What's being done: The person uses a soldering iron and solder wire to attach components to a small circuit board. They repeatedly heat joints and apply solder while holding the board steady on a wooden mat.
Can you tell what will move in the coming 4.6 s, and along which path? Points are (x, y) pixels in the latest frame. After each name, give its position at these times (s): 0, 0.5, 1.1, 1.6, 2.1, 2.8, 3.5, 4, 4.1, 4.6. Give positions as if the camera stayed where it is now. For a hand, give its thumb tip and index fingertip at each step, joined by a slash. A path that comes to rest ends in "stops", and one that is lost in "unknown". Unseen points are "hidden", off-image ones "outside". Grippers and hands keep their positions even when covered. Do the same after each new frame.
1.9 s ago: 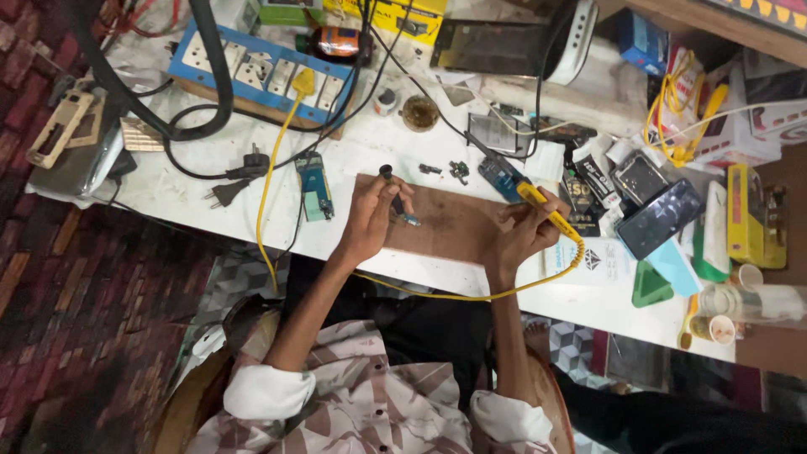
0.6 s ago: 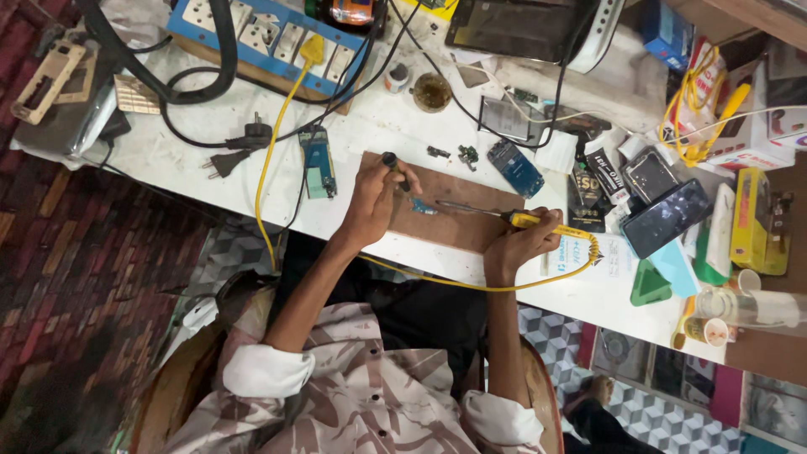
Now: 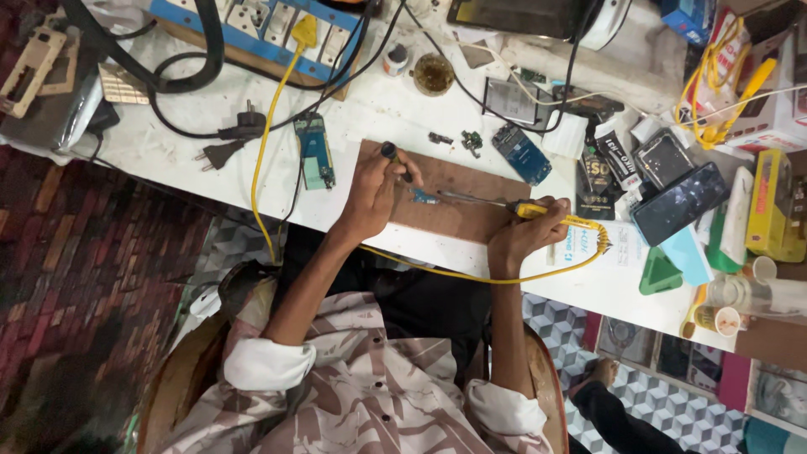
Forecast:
yellow soldering iron: (527, 209) (532, 215) (541, 207) (550, 204) (545, 206) (550, 204) (546, 205) (540, 206) (539, 205) (545, 202)
black and green precision screwdriver: (397, 163) (385, 156) (399, 158) (409, 161) (412, 172) (416, 171) (399, 157) stops
left hand: (397, 161)/(408, 170) (384, 153)/(401, 162) (399, 152)/(416, 165) (408, 162)/(414, 165) (412, 169)/(420, 178) (415, 172)/(426, 178) (393, 155)/(412, 162) (391, 150)/(408, 166) (391, 152)/(408, 165) (395, 159)/(412, 173)
right hand: (568, 206)/(547, 204) (575, 215)/(551, 213) (582, 209)/(553, 210) (590, 205)/(556, 208) (588, 201)/(557, 206) (589, 209)/(560, 210) (584, 207)/(559, 209) (580, 207)/(559, 205) (578, 205)/(556, 204) (578, 195)/(560, 198)

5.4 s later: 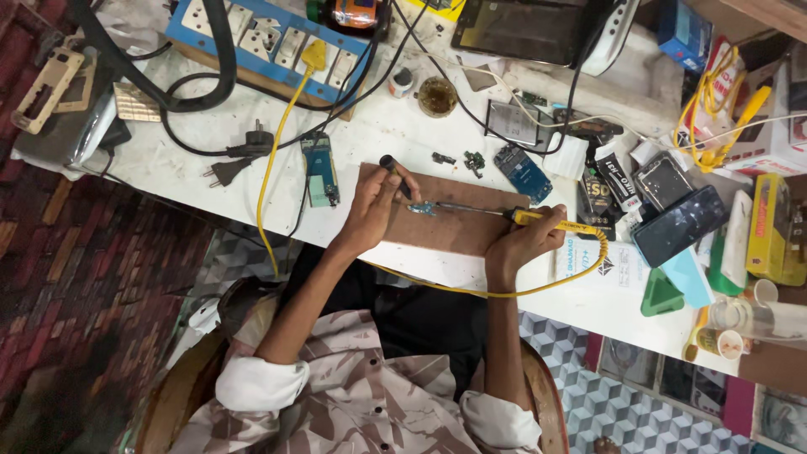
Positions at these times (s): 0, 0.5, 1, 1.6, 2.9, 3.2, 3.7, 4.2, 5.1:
yellow soldering iron: (523, 217) (524, 217) (518, 213) (521, 201) (483, 188) (479, 186) (491, 190) (491, 184) (529, 162)
right hand: (567, 209)/(536, 221) (567, 206)/(539, 220) (559, 204)/(533, 221) (559, 187)/(537, 208) (493, 170)/(493, 181) (482, 170)/(488, 176) (470, 173)/(487, 183) (476, 171)/(502, 192) (543, 163)/(547, 159)

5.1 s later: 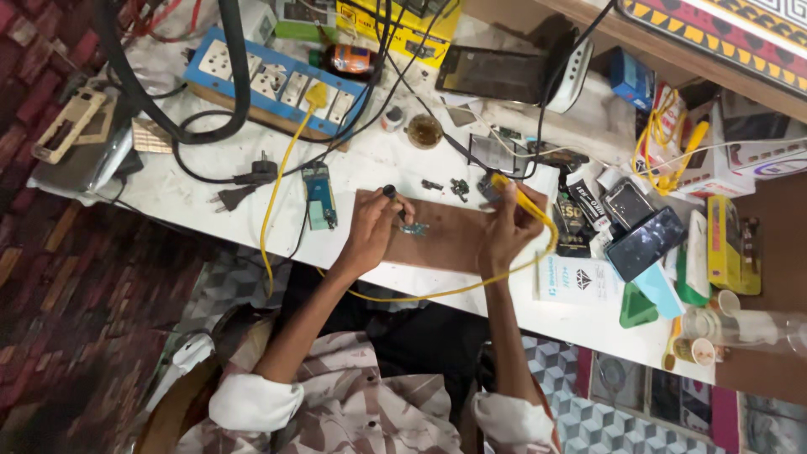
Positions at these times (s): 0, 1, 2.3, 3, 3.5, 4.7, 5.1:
yellow soldering iron: (503, 184) (471, 161) (520, 223) (508, 246) (502, 245) (495, 239) (494, 239)
right hand: (515, 185)/(518, 182) (472, 166)/(477, 157) (549, 226)/(523, 224) (542, 240)/(522, 244) (542, 240)/(520, 241) (537, 230)/(507, 239) (532, 233)/(507, 240)

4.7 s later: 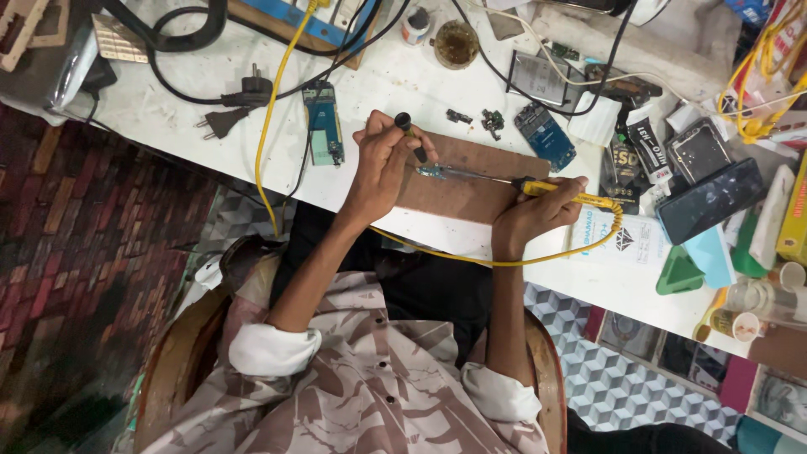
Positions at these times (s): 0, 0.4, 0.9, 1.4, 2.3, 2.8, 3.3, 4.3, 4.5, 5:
yellow soldering iron: (533, 187) (532, 186) (521, 171) (548, 174) (510, 90) (521, 90) (544, 196) (534, 189) stops
right hand: (589, 181)/(548, 188) (581, 182)/(549, 188) (571, 149)/(539, 167) (605, 173)/(571, 180) (513, 93)/(516, 84) (537, 103)/(534, 90) (592, 193)/(564, 190) (580, 185)/(547, 193) stops

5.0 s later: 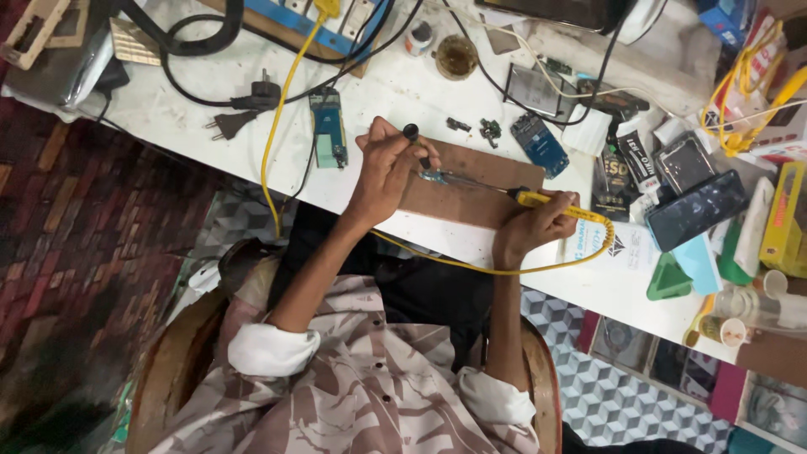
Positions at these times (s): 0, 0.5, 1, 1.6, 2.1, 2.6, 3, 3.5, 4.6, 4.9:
yellow soldering iron: (530, 199) (527, 201) (530, 203) (523, 197) (505, 187) (495, 183) (495, 157) (486, 126) (533, 114) (502, 99)
left hand: (419, 144)/(428, 154) (424, 146)/(433, 154) (428, 148)/(436, 157) (428, 151)/(436, 153) (430, 149)/(439, 150) (430, 150)/(438, 150) (432, 153)/(436, 152) (434, 154)/(438, 153) (421, 153)/(434, 154) (419, 150)/(432, 155)
right hand: (573, 194)/(537, 199) (569, 199)/(537, 204) (573, 199)/(537, 202) (568, 188)/(537, 198) (543, 169)/(521, 189) (526, 164)/(523, 170) (513, 121)/(515, 153) (483, 93)/(506, 113) (538, 129)/(546, 126) (502, 114)/(512, 109)

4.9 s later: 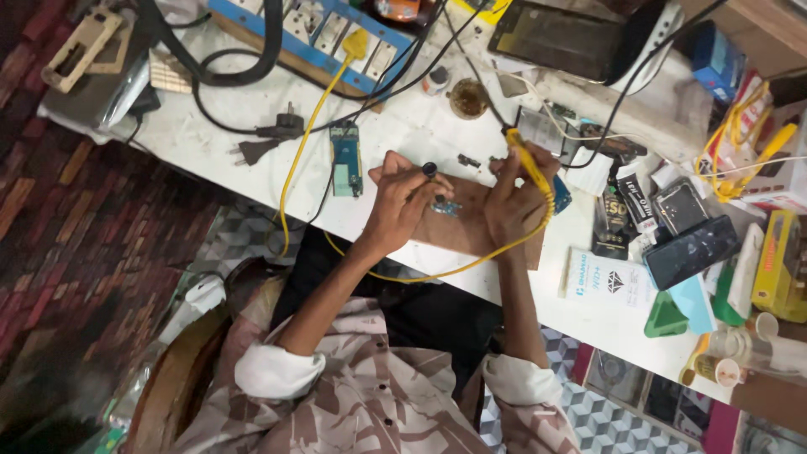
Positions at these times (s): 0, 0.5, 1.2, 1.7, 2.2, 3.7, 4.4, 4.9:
yellow soldering iron: (516, 140) (525, 133) (510, 134) (512, 138) (511, 132) (556, 226) (536, 224) (533, 227)
right hand: (515, 154)/(524, 150) (524, 143)/(533, 147) (511, 141)/(518, 143) (516, 145)/(524, 146) (514, 149)/(523, 143) (616, 229)/(575, 232) (589, 223)/(561, 227) (588, 228)/(558, 232)

